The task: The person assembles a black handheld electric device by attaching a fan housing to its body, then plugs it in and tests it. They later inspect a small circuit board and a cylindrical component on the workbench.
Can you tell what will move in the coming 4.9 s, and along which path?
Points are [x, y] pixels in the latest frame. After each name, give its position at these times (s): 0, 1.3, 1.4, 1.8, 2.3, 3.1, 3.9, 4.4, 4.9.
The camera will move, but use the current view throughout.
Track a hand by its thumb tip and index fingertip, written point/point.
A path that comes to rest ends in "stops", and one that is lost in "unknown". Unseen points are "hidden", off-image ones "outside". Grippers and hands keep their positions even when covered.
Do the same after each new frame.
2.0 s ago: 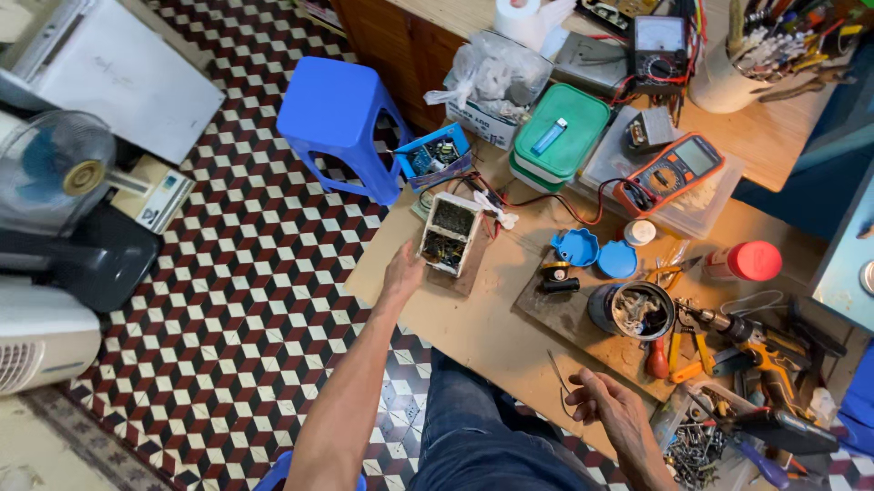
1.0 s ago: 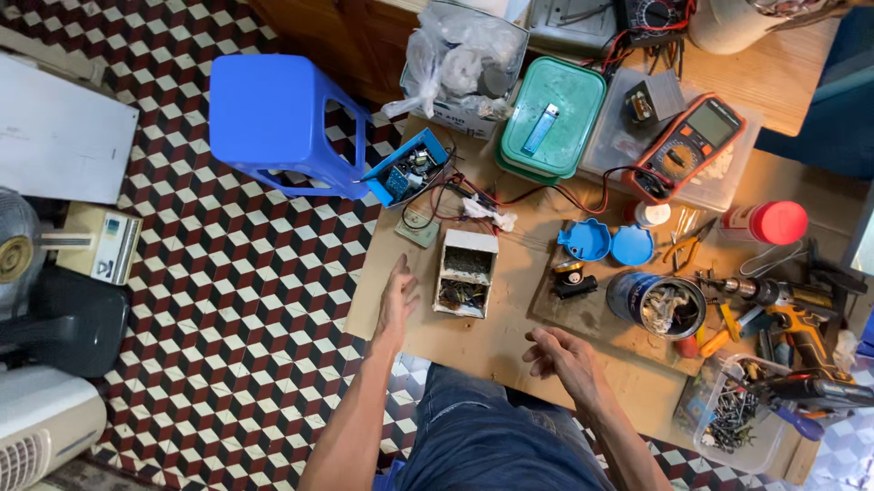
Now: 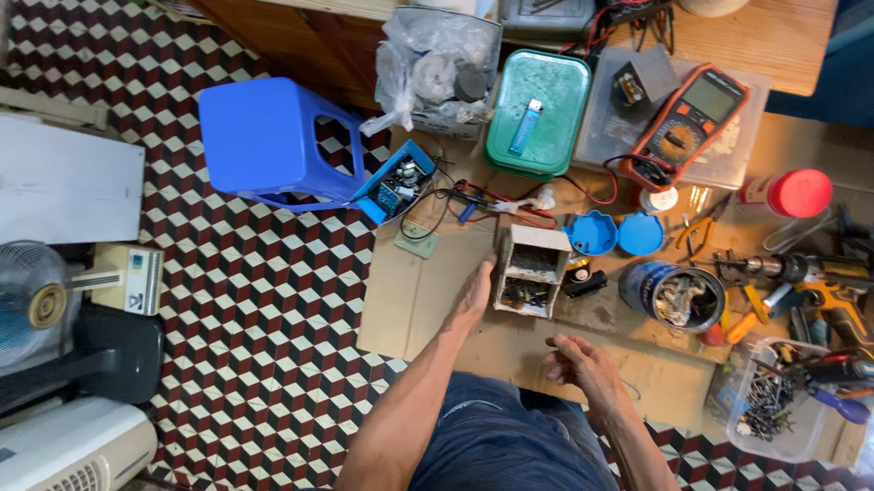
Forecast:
small blue parts box: [396, 183] [408, 174] [411, 181] [438, 212] [447, 223] [437, 230] stops
rectangular circuit board with yellow transformer: hidden hidden hidden hidden hidden hidden hidden [447, 243] [441, 263]
tiny square circuit module: hidden hidden hidden hidden [444, 214] [430, 215] [379, 261] [399, 277] [420, 293]
left hand: [487, 255]/[495, 244] [417, 205]/[387, 161] [427, 206]/[390, 171] [452, 244]/[417, 204] [452, 222]/[437, 203] [430, 223]/[421, 210] [359, 248]/[376, 243] [404, 270]/[410, 269] [423, 259]/[435, 275]
right hand: [561, 338]/[548, 344] [557, 330]/[546, 337] [555, 332]/[545, 340] [553, 332]/[544, 340] [558, 336]/[548, 341] [560, 349]/[549, 352] [485, 271]/[487, 262] [448, 250]/[454, 245] [456, 295]/[449, 282]

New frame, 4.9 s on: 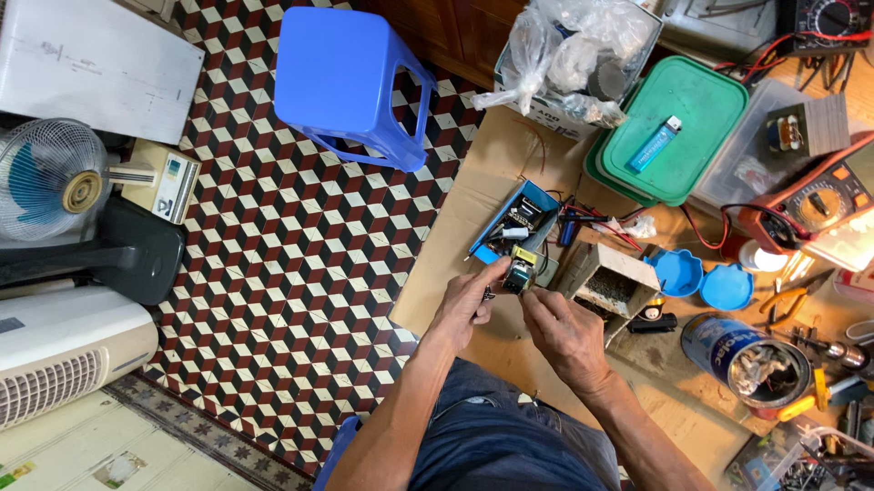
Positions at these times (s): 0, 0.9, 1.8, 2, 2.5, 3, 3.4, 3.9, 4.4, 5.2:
rectangular circuit board with yellow transformer: [519, 270] [586, 299] outside outside outside outside outside outside outside outside
tiny square circuit module: [486, 295] hidden hidden hidden outside outside outside outside outside outside
left hand: [501, 261]/[505, 279] [567, 326]/[570, 300] [855, 490]/outside outside outside outside outside outside outside outside
right hand: [527, 309]/[526, 294] [625, 346]/[621, 326] outside outside outside outside outside outside outside outside

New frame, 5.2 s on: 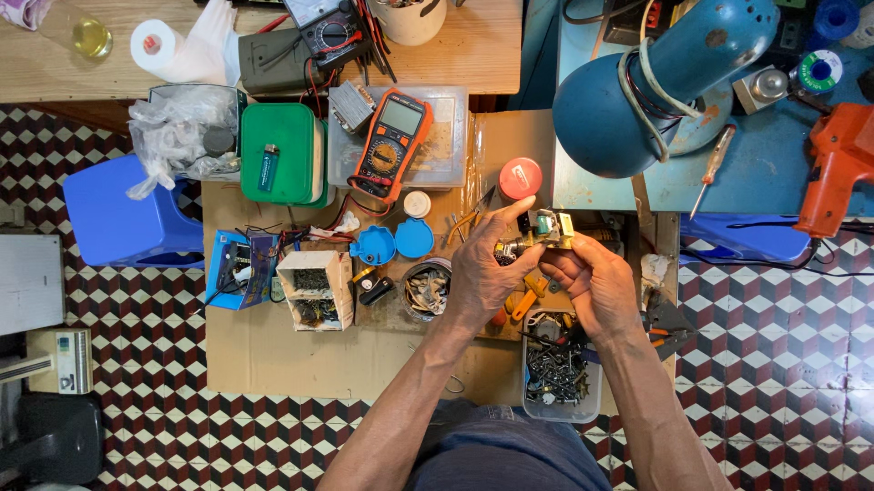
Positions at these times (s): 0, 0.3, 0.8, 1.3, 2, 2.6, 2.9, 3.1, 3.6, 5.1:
rectangular circuit board with yellow transformer: [548, 226] [545, 225] [534, 226] [527, 239] [535, 253] [535, 260] [537, 253] [538, 249] [535, 249] [527, 247]
tiny square circuit module: [507, 251] [515, 249] [509, 250] [497, 256] [512, 271] [513, 285] [500, 290] [498, 299] [496, 287] [494, 274]
left hand: [541, 251]/[530, 201] [551, 246]/[534, 196] [549, 244]/[522, 199] [535, 248]/[518, 225] [547, 272]/[533, 247] [547, 285]/[533, 260] [529, 288]/[522, 253] [524, 293]/[517, 251] [522, 276]/[514, 244] [527, 265]/[516, 238]
right hand: [582, 238]/[560, 232] [569, 239]/[551, 245] [561, 239]/[544, 246] [562, 231]/[542, 234] [556, 235]/[535, 229] [554, 238]/[537, 226] [562, 239]/[551, 223] [563, 237]/[551, 221] [563, 240]/[554, 227] [557, 245]/[547, 236]

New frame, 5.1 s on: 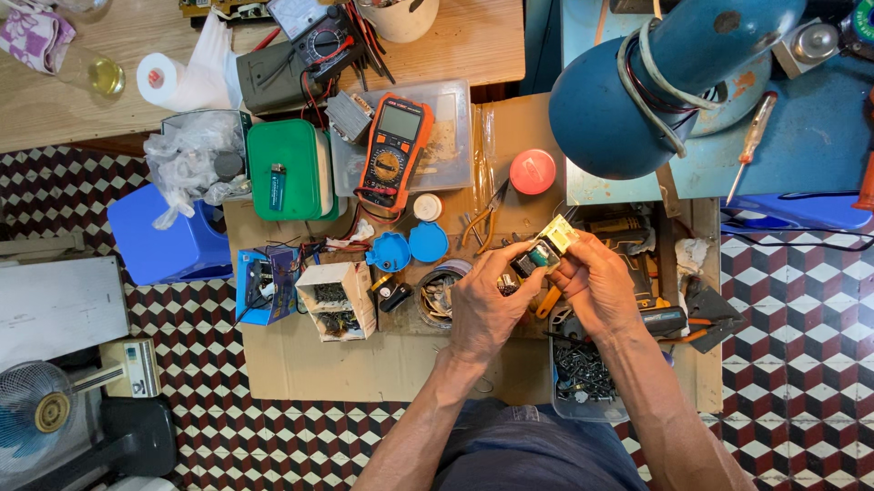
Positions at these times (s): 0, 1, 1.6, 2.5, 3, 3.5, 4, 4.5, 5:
rectangular circuit board with yellow transformer: [544, 247] [541, 247] [544, 245] [541, 246] [542, 237] [548, 226] [541, 227] stops
tiny square circuit module: [507, 282] [505, 281] [504, 283] [502, 280] [504, 277] [515, 270] [507, 264] stops
left hand: [542, 271]/[527, 242] [542, 268]/[525, 241] [538, 270]/[525, 242] [531, 267]/[522, 250] [538, 261]/[529, 245] [546, 255]/[527, 218] [545, 247]/[528, 218] stops
right hand: [578, 240]/[566, 231] [572, 239]/[563, 238] [577, 240]/[566, 235] [569, 236]/[556, 231] [566, 236]/[548, 217] [557, 238]/[563, 217] [566, 239]/[563, 220] stops

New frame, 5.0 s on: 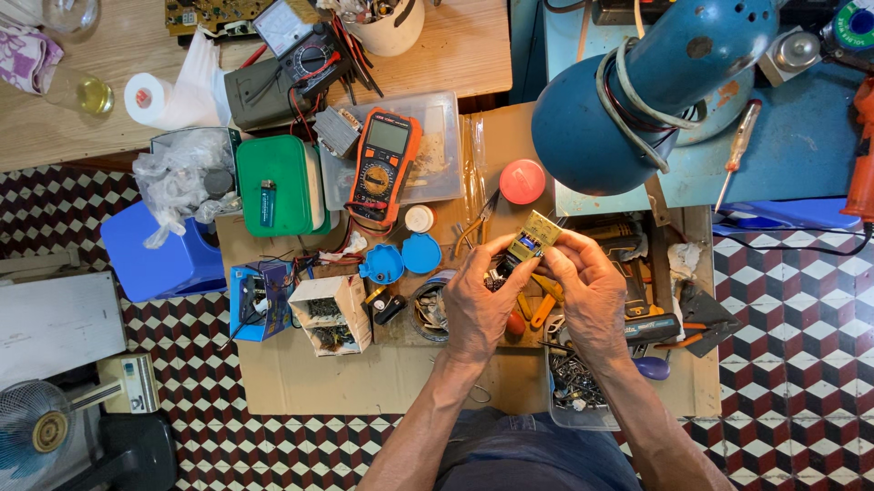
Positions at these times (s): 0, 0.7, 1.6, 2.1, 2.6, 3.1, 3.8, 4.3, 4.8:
rectangular circuit board with yellow transformer: [530, 241] [523, 251] [522, 260] [514, 250] [539, 263] [544, 273] [800, 263] [826, 175] [826, 175]
tiny square circuit module: [494, 280] [493, 286] [494, 288] [492, 283] [489, 279] [495, 277] [504, 290] [522, 278] [559, 283]
left hand: [531, 262]/[513, 237] [495, 249]/[516, 248] [496, 254]/[514, 257] [503, 248]/[505, 249] [463, 263]/[492, 250] [481, 270]/[497, 247] [487, 279]/[508, 264] [497, 279]/[521, 258] [566, 308]/[544, 246]
right hand: [554, 252]/[550, 233] [538, 266]/[538, 241] [534, 274]/[534, 249] [543, 269]/[529, 250] [580, 258]/[556, 249] [596, 259]/[570, 251] [803, 250]/[776, 230] [792, 220]/[792, 202] [584, 286]/[571, 268]

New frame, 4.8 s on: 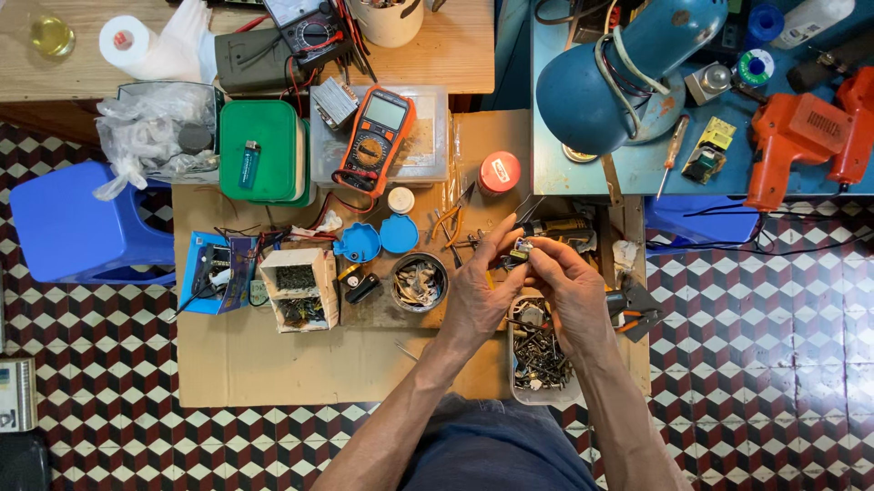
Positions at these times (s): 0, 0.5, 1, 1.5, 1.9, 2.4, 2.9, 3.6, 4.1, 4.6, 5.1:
tiny square circuit module: [520, 250] [537, 240] [537, 234] [536, 234] [532, 237] [542, 238] [540, 239] [534, 244] [533, 246] stops
left hand: [526, 268]/[511, 216] [545, 257]/[528, 212] [539, 251]/[528, 225] [536, 252]/[525, 230] [533, 253]/[524, 230] [530, 250]/[533, 235] [524, 245]/[526, 236] [516, 251]/[521, 239] [521, 249]/[528, 242] [511, 241]/[526, 244] [513, 243]/[529, 245]
right hand: [539, 254]/[528, 242] [558, 242]/[550, 228] [559, 234]/[552, 225] [557, 239]/[552, 226] [553, 241]/[552, 231] [564, 241]/[554, 233] [556, 248]/[553, 236] [541, 258]/[550, 236] [536, 262]/[540, 244] stops

